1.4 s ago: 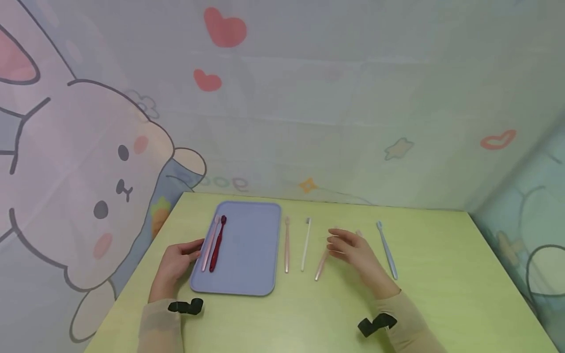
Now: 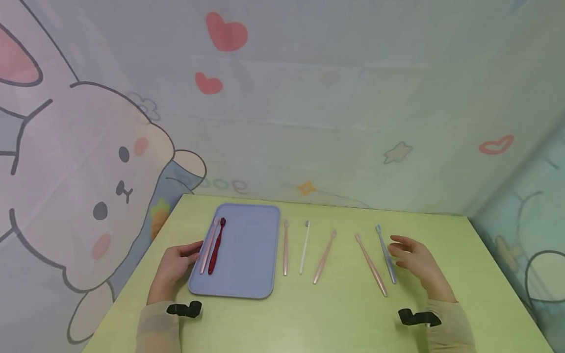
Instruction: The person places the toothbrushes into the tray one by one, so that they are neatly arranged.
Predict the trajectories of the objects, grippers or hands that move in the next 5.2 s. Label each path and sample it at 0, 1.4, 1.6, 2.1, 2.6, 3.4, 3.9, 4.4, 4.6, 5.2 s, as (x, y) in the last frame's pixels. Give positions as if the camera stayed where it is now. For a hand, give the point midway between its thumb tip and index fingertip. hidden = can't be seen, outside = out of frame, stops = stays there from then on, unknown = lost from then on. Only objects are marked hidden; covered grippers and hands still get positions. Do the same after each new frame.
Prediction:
right hand: (382, 238) (380, 249) (380, 249) stops

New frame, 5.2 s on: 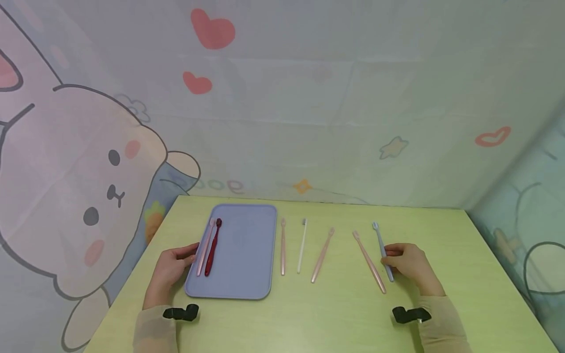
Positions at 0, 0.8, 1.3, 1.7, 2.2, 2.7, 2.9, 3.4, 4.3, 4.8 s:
light blue toothbrush: (383, 252) (382, 250) (381, 247) (373, 244) (362, 240) (344, 238) (338, 239) (324, 245) (280, 256) (251, 263)
right hand: (376, 250) (375, 248) (374, 244) (366, 241) (355, 237) (338, 237) (332, 237) (320, 244) (278, 250) (250, 257)

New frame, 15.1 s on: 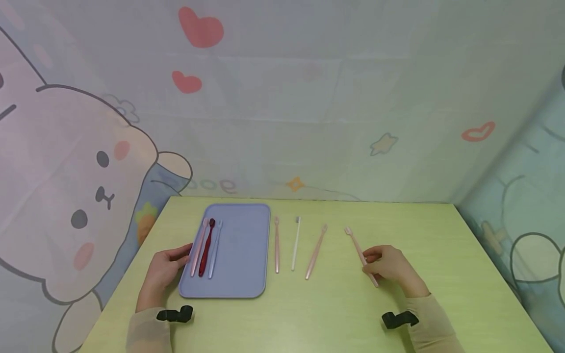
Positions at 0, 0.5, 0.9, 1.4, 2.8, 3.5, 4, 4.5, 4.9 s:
pink toothbrush: (362, 257) (363, 257) (363, 257) (363, 258) (355, 251) (342, 251) (336, 249) (307, 252) (273, 262)
right hand: (357, 258) (356, 258) (356, 258) (357, 257) (348, 251) (337, 250) (331, 249) (304, 250) (272, 258)

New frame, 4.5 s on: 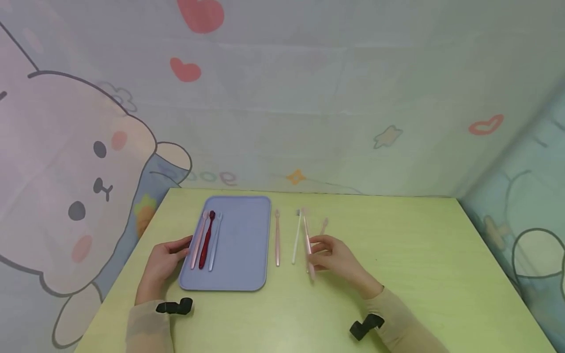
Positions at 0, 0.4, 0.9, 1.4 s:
pink toothbrush: (308, 246) (274, 256) (247, 256) (235, 252)
right hand: (305, 245) (273, 252) (247, 254) (236, 248)

